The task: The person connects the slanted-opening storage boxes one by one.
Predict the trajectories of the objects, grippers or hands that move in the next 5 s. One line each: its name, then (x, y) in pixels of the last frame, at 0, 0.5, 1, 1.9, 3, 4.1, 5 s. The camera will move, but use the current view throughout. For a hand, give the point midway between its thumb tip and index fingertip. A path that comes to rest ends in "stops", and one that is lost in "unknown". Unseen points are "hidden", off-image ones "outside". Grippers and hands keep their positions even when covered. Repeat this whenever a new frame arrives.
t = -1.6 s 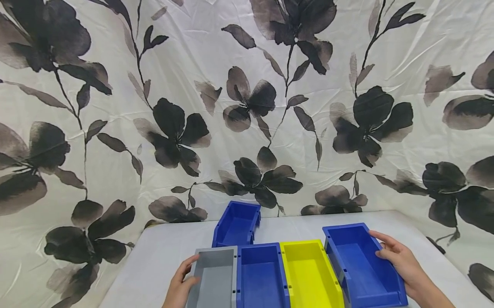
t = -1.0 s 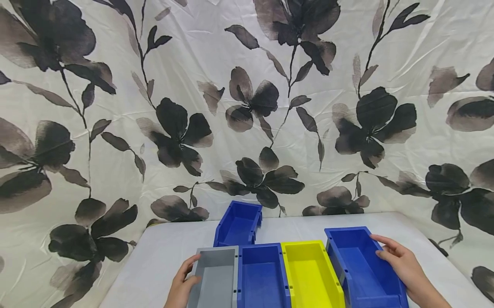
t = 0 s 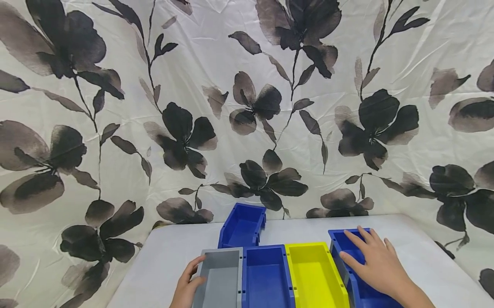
right hand: (333, 242) (329, 242) (328, 242) (323, 247) (321, 252) (302, 238) (261, 218)

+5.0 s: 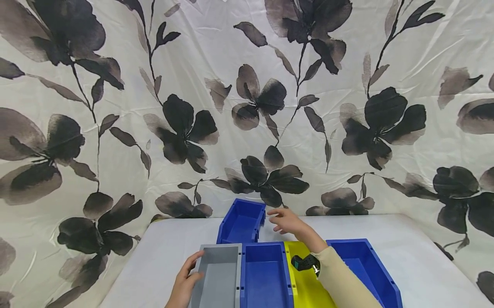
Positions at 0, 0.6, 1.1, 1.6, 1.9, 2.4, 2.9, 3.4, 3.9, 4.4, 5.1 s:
blue storage box: (364, 274) (364, 274) (364, 274) (364, 274) (364, 274) (364, 274) (364, 274) (364, 274) (364, 274) (356, 274) (349, 276)
blue storage box: (242, 222) (242, 222) (242, 222) (242, 220) (247, 217) (253, 209) (276, 202) (322, 204) (367, 216) (394, 229) (406, 255)
gray storage box: (218, 276) (218, 276) (218, 276) (218, 276) (218, 276) (218, 276) (218, 276) (218, 276) (218, 276) (212, 276) (205, 276)
blue storage box: (266, 275) (266, 275) (266, 275) (266, 275) (266, 275) (266, 275) (266, 275) (266, 275) (266, 275) (258, 275) (251, 276)
left hand: (197, 259) (197, 259) (197, 260) (197, 259) (197, 259) (197, 259) (197, 259) (197, 259) (196, 260) (190, 260) (183, 258)
right hand: (261, 215) (254, 217) (249, 221) (248, 216) (252, 210) (259, 193) (283, 182) (326, 183) (369, 194) (393, 202) (401, 226)

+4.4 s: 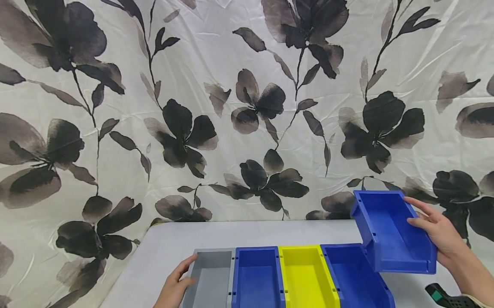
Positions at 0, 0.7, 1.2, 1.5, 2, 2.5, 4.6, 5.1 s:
blue storage box: (355, 278) (349, 280) (346, 277) stops
blue storage box: (394, 232) (406, 259) (403, 262) (401, 263) (399, 262) stops
left hand: (189, 264) (182, 262) (183, 258) stops
right hand: (392, 205) (401, 229) (396, 234) (394, 235) (395, 235) (392, 235) (389, 232) unknown

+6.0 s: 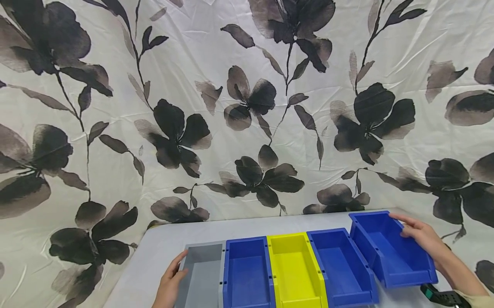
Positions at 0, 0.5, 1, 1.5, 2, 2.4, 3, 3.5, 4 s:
blue storage box: (392, 249) (391, 250) (391, 252) (390, 251) (389, 251) (389, 252) (390, 252) (387, 263) (385, 264)

